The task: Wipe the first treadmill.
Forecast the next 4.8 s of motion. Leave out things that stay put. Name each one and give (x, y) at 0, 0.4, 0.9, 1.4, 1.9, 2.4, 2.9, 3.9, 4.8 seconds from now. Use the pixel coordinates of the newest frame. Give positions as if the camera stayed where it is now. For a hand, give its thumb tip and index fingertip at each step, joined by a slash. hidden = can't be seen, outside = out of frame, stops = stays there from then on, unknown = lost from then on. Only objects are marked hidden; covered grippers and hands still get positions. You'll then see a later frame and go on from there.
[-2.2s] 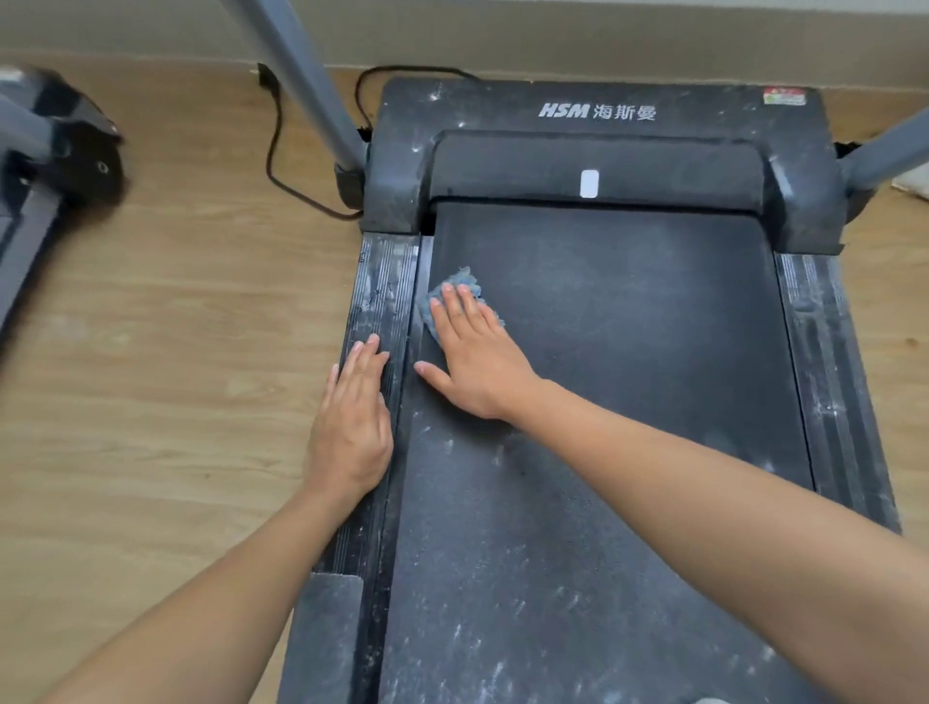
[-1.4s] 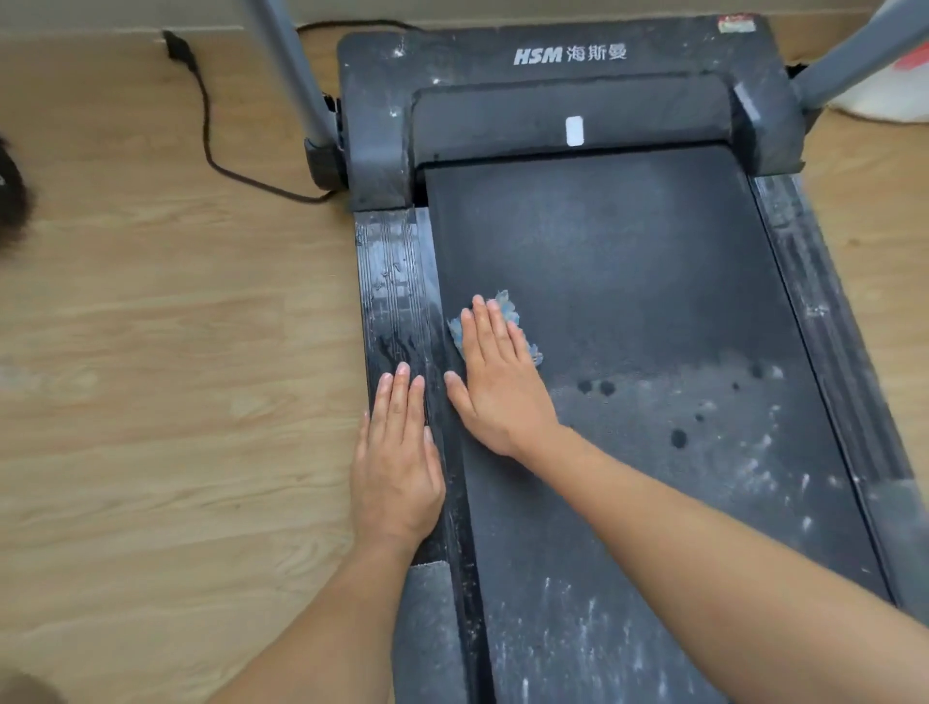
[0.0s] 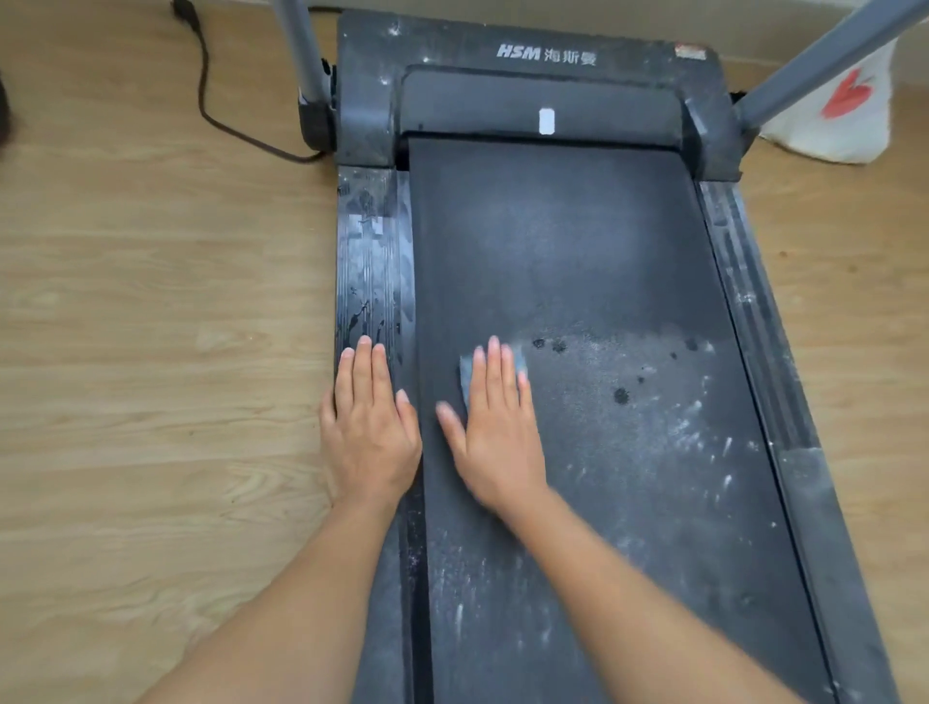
blue striped cleaning cloth: (493, 380) (513, 275) (547, 292) (575, 358) (603, 419) (653, 469) (686, 438) (705, 313) (490, 303)
left hand: (396, 394)/(370, 350) (392, 394)/(369, 350) (391, 394)/(367, 349) (397, 391)/(369, 346) (434, 395)/(417, 349) (443, 402)/(417, 351) (442, 404)/(418, 353) stops
right hand: (445, 408)/(486, 358) (464, 284)/(512, 249) (494, 297)/(548, 264) (516, 368)/(571, 325) (543, 447)/(593, 388) (593, 486)/(643, 429) (630, 479)/(666, 410) (655, 320)/(701, 280) (462, 337)/(477, 283)

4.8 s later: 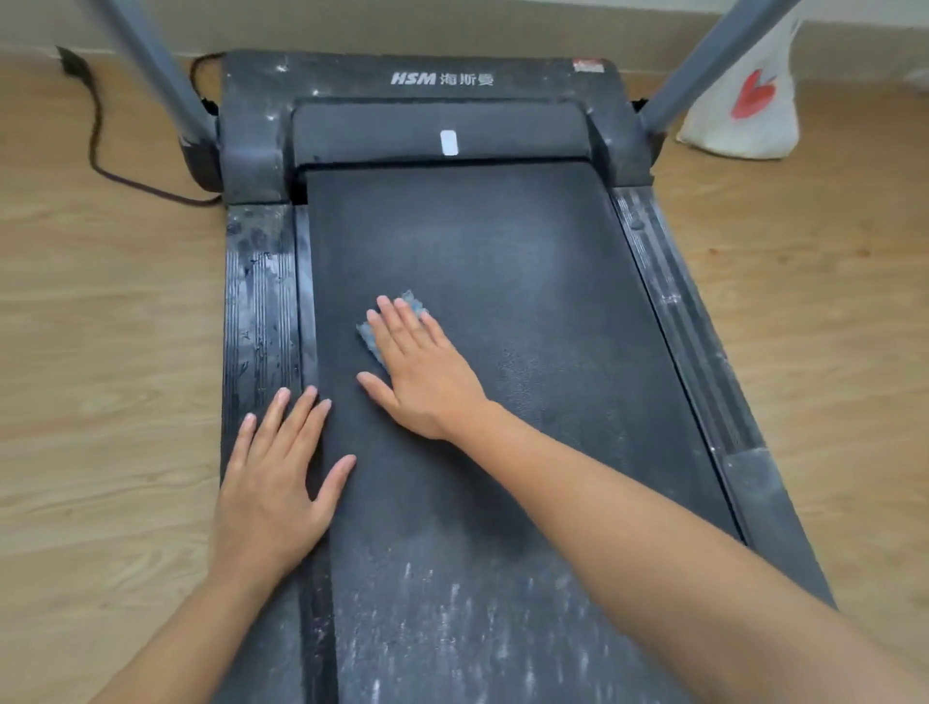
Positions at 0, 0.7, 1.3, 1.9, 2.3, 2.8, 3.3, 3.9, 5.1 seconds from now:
blue striped cleaning cloth: (398, 332) (356, 385) (633, 377) (469, 387) (652, 398) (347, 446) (669, 422) (406, 487) (568, 523)
left hand: (343, 455)/(317, 400) (318, 505)/(265, 446) (324, 503)/(272, 445) (338, 526)/(272, 449) (336, 521)/(279, 447) (275, 510)/(275, 457) (286, 508)/(283, 454) (276, 512)/(272, 449) (563, 553)/(530, 483)
right hand: (368, 372)/(383, 314) (309, 431)/(327, 363) (567, 377)/(625, 348) (432, 433)/(453, 370) (594, 400)/(646, 369) (316, 508)/(314, 434) (612, 433)/(668, 393) (372, 558)/(385, 469) (595, 517)/(576, 495)

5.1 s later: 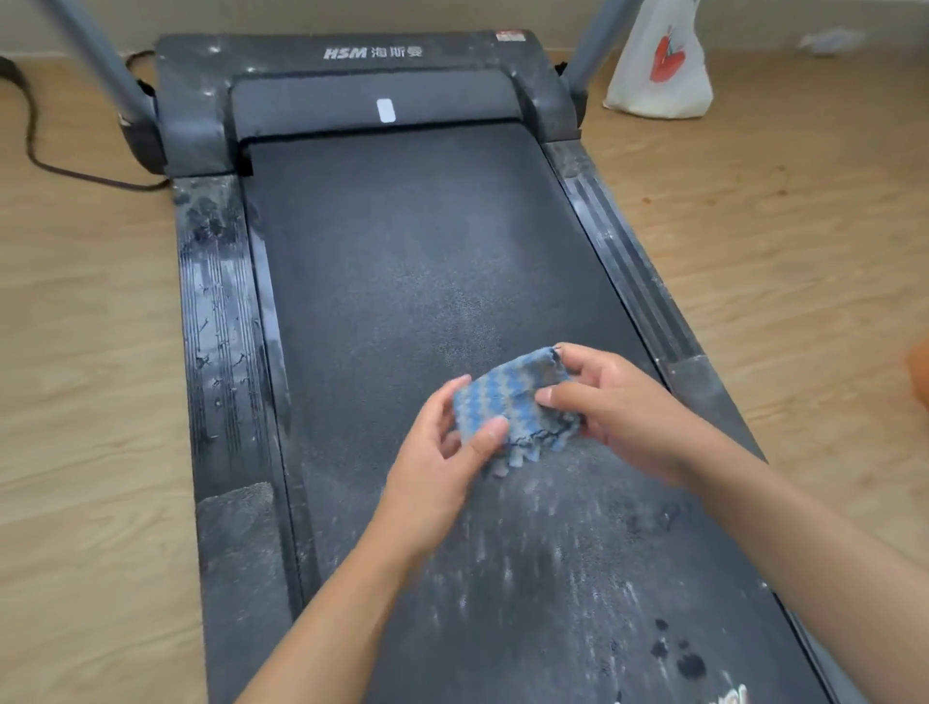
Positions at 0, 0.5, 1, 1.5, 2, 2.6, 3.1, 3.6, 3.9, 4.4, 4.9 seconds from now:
blue striped cleaning cloth: (515, 406) (368, 473) (372, 468) (394, 643) (356, 484) (397, 480) (423, 429) (465, 531) (473, 452) (484, 412) (566, 586)
left hand: (509, 422)/(480, 383) (221, 467)/(232, 431) (255, 509)/(232, 463) (246, 513)/(231, 463) (243, 512)/(233, 464) (243, 513)/(235, 462) (261, 512)/(251, 461) (306, 504)/(276, 461) (319, 504)/(281, 458) stops
right hand: (538, 397)/(521, 383) (395, 521)/(369, 489) (300, 513)/(330, 433) outside/(354, 613) (300, 529)/(325, 454) (364, 524)/(367, 446) (384, 457)/(396, 394) (391, 561)/(438, 478) (417, 492)/(445, 417) (420, 439)/(461, 372) (497, 647)/(526, 538)

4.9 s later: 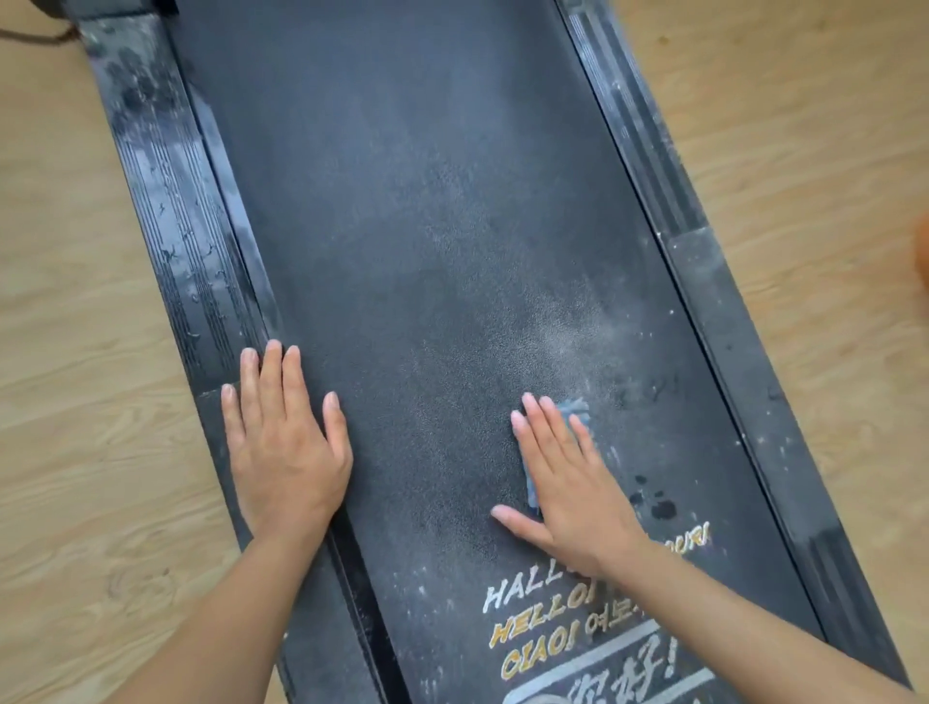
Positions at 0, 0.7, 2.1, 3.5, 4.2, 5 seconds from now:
blue striped cleaning cloth: (559, 451) (570, 437) (591, 342) (596, 219) (598, 229) (625, 255)
right hand: (497, 502)/(522, 413) (507, 486)/(533, 398) (524, 379)/(561, 300) (538, 246)/(563, 179) (538, 253)/(573, 190) (565, 281)/(598, 216)

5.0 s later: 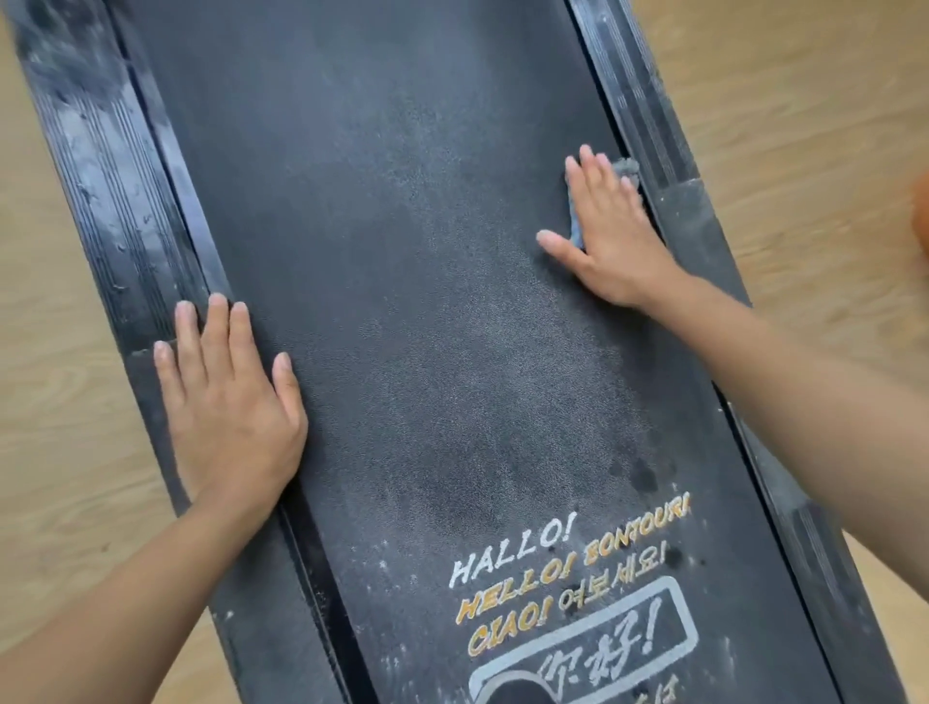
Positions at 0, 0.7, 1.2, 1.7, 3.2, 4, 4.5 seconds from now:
blue striped cleaning cloth: (605, 205) (639, 380) (569, 372) (539, 392) (515, 360) (462, 472) (567, 269)
left hand: (274, 353)/(220, 304) (269, 355)/(218, 307) (550, 352)/(539, 389) (510, 368)/(491, 392) (489, 456)/(502, 381) (491, 450)/(462, 444) (253, 302)/(240, 281)
right hand: (539, 233)/(577, 162) (644, 363)/(645, 344) (549, 397)/(577, 388) (579, 383)/(578, 391) (525, 255)/(518, 252) (478, 394)/(409, 441) (575, 260)/(550, 254)

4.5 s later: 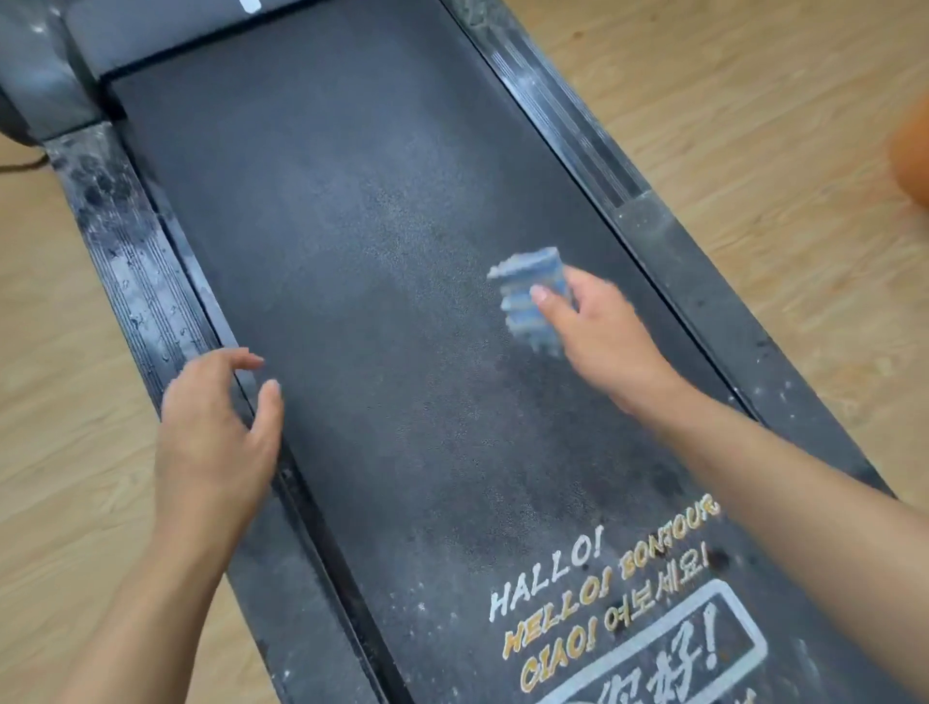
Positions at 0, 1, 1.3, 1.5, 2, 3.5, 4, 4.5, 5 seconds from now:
blue striped cleaning cloth: (533, 299) (301, 275) (382, 251) (556, 196) (320, 346) (329, 443) (531, 332) (597, 334) (348, 511)
left hand: (272, 382)/(260, 367) (266, 451)/(223, 414) (263, 453)/(225, 414) (267, 450)/(226, 411) (254, 458)/(217, 418) (233, 464)/(223, 420) (236, 465)/(219, 420) (237, 467)/(223, 422) (234, 465)/(217, 418)
right hand: (538, 290)/(516, 289) (262, 313)/(271, 249) (371, 281)/(357, 230) (538, 211)/(550, 164) (300, 392)/(295, 320) (308, 493)/(296, 419) (481, 380)/(517, 305) (551, 368)/(586, 301) (316, 575)/(313, 480)

